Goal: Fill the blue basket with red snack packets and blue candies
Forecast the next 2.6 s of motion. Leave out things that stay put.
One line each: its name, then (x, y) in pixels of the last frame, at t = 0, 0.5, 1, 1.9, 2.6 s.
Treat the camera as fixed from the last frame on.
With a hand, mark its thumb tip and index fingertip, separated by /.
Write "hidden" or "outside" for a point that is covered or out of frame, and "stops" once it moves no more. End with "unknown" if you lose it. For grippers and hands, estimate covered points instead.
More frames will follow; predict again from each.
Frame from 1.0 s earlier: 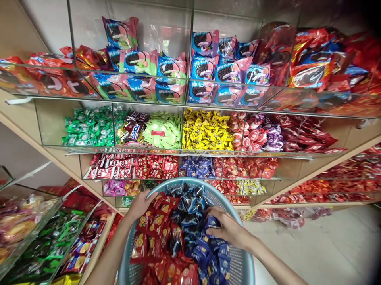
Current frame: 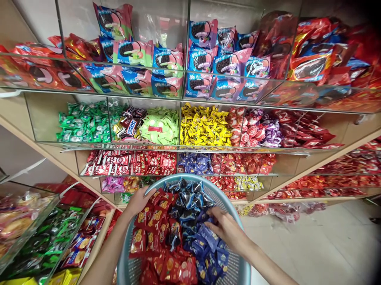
blue plastic basket: (184, 236) (183, 236) (182, 235) (185, 230) (186, 228)
right hand: (208, 220)/(207, 215) (213, 231)/(208, 225) (225, 231)/(226, 238) (193, 165)/(190, 163) (189, 169)/(187, 166)

